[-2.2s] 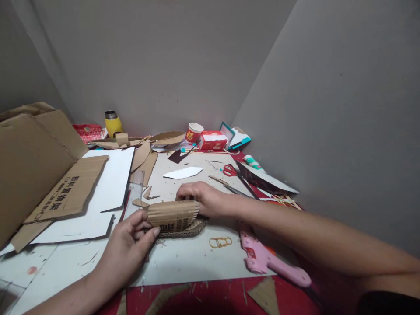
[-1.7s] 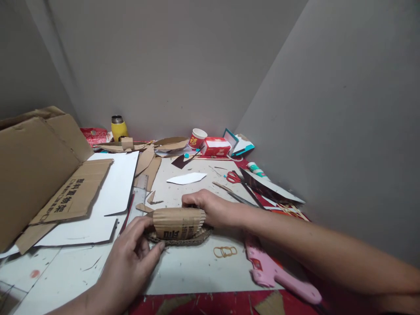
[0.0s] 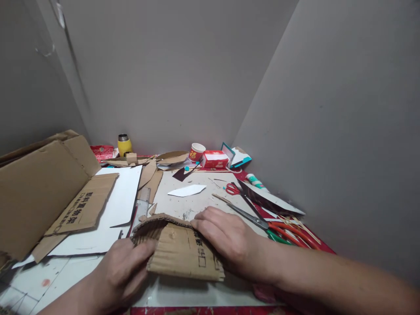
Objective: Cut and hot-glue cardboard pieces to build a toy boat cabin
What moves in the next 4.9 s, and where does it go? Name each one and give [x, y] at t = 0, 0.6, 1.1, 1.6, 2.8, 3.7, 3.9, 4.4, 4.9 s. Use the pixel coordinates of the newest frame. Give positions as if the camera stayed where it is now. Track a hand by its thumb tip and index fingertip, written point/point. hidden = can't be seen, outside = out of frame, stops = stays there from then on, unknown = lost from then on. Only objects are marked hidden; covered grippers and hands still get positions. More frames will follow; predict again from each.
curved printed cardboard piece: [185, 252] [179, 243] [178, 244] [177, 242] [170, 235] [175, 239] [177, 241] [167, 218] [197, 244]
cardboard boat hull: [165, 227] [183, 263] [184, 264] [188, 261] stops
right hand: [204, 235]/[192, 238] [191, 249]/[191, 246] [195, 250]/[189, 245] [201, 250]/[193, 245] outside [296, 239]/[284, 235] [295, 238]/[284, 233] [279, 255]/[260, 244] [231, 303]/[204, 270]

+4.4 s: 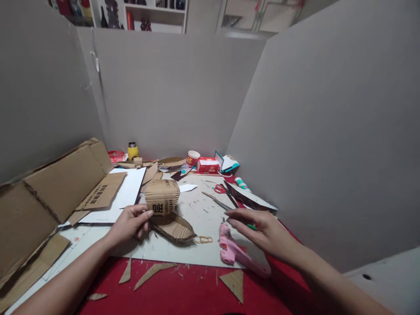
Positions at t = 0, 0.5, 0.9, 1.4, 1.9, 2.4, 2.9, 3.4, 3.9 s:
curved printed cardboard piece: [161, 198] [174, 202] [163, 195] [160, 195] [155, 192] [158, 199] [156, 215] [154, 212] [165, 240]
large scissors with green and orange handles: [231, 211] [231, 211] [231, 211] [241, 215] [246, 227] [199, 229] [186, 234] [183, 214] [187, 213]
left hand: [155, 211]/[149, 222] [174, 221]/[174, 222] [166, 212]/[161, 207] [163, 209]/[162, 205] [156, 207]/[157, 203] [163, 212]/[167, 203] [168, 218]/[168, 223] [161, 219]/[159, 233] [164, 221]/[171, 220]
right hand: [230, 219]/[223, 217] [183, 219]/[177, 215] [250, 213]/[247, 213] [268, 237]/[261, 226] [237, 242]/[237, 231] [179, 223]/[174, 193] [170, 228]/[165, 209] [175, 215]/[175, 215] [168, 231]/[178, 222]

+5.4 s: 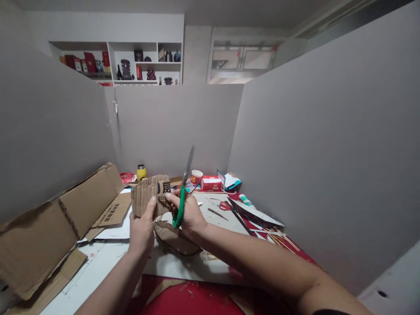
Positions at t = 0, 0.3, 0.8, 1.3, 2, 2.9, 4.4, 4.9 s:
curved printed cardboard piece: [151, 195] [147, 197] [126, 186] [148, 178] [153, 179] [147, 175] [148, 179] [146, 179]
large scissors with green and orange handles: [183, 186] [183, 190] [198, 214] [193, 213] stops
left hand: [155, 196]/[150, 192] [164, 202]/[163, 196] [143, 191]/[148, 202] [160, 184]/[162, 194] [163, 185]/[164, 200] [156, 181]/[162, 196] [159, 184]/[160, 196] [158, 184]/[161, 194]
right hand: [164, 194]/[170, 196] [162, 201]/[169, 203] [192, 224]/[198, 227] [187, 223]/[193, 222] [189, 227]/[196, 222] [194, 228]/[195, 222] [188, 225]/[197, 220] [188, 223]/[199, 222]

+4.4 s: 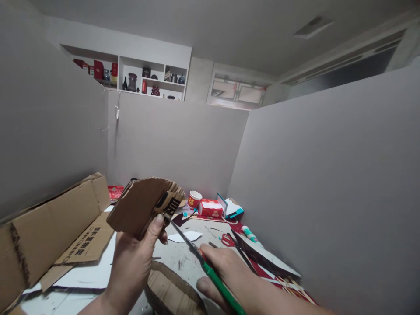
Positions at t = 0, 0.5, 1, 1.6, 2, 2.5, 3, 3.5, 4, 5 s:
curved printed cardboard piece: [146, 207] [143, 207] [142, 208] [120, 197] [142, 207] [144, 210] [143, 210] [126, 192] [147, 200] [156, 205]
large scissors with green and orange handles: [201, 261] [203, 263] [200, 262] [199, 256] [193, 253] [192, 255] [192, 256] [203, 259] [206, 255] [211, 260]
left hand: [161, 216]/[160, 234] [160, 217]/[161, 232] [160, 219]/[161, 232] [143, 207]/[147, 222] [159, 217]/[160, 234] [162, 219]/[162, 238] [162, 219]/[162, 236] [148, 204]/[150, 230] [161, 213]/[159, 235] [169, 222]/[168, 240]
right hand: [194, 282]/[206, 273] [195, 281]/[211, 278] [194, 280]/[206, 274] [194, 278]/[206, 271] [182, 268]/[194, 263] [182, 276]/[191, 264] [183, 272]/[193, 265] [198, 282]/[202, 273] [201, 274]/[205, 273] [203, 276]/[212, 278]

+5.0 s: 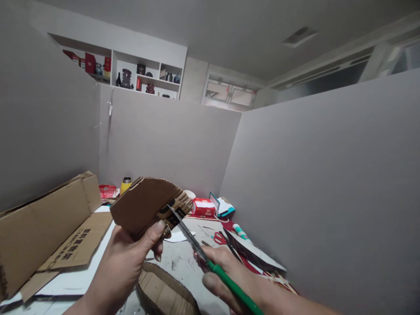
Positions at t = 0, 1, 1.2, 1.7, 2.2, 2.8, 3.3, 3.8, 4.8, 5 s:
curved printed cardboard piece: [150, 206] [158, 211] [159, 212] [162, 206] [159, 199] [147, 187] [154, 192] [159, 196] [179, 257] [177, 261]
large scissors with green and orange handles: [206, 261] [203, 267] [202, 268] [211, 279] [206, 279] [200, 303] [208, 295] [215, 287] [200, 247] [208, 242]
left hand: [165, 223]/[163, 242] [170, 232]/[162, 247] [168, 230]/[160, 243] [167, 231]/[160, 238] [161, 219]/[158, 221] [152, 216]/[141, 193] [152, 216]/[147, 205] [157, 216]/[150, 207] [179, 261]/[173, 258] [179, 267]/[179, 236]
right hand: [198, 277]/[206, 279] [191, 286]/[201, 285] [189, 290]/[198, 287] [225, 300]/outside [210, 285]/outside outside unknown

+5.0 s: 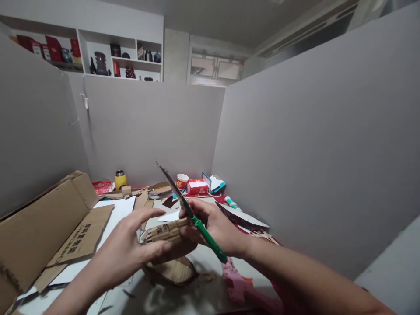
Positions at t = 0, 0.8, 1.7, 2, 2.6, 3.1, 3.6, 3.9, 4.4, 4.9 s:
curved printed cardboard piece: [165, 237] [178, 239] [148, 250] [140, 280] [137, 297] [139, 308] [138, 313] [138, 314] [137, 306] [135, 301]
large scissors with green and orange handles: [192, 216] [201, 207] [209, 223] [204, 254] [203, 268] [202, 279] [201, 287] [203, 291] [198, 284] [197, 282]
left hand: [168, 241]/[167, 216] [178, 233]/[178, 235] [152, 245]/[144, 242] [143, 277]/[144, 269] [135, 292]/[142, 275] [135, 302]/[148, 272] [135, 311]/[147, 304] [133, 312]/[143, 313] [136, 302]/[146, 299] [137, 292]/[148, 288]
right hand: [178, 239]/[189, 223] [182, 226]/[189, 215] [204, 242]/[213, 232] [206, 276]/[215, 260] [207, 289]/[217, 267] [212, 282]/[217, 272] [208, 298]/[219, 281] [210, 296]/[219, 284] [207, 287]/[210, 279] [210, 283]/[214, 279]

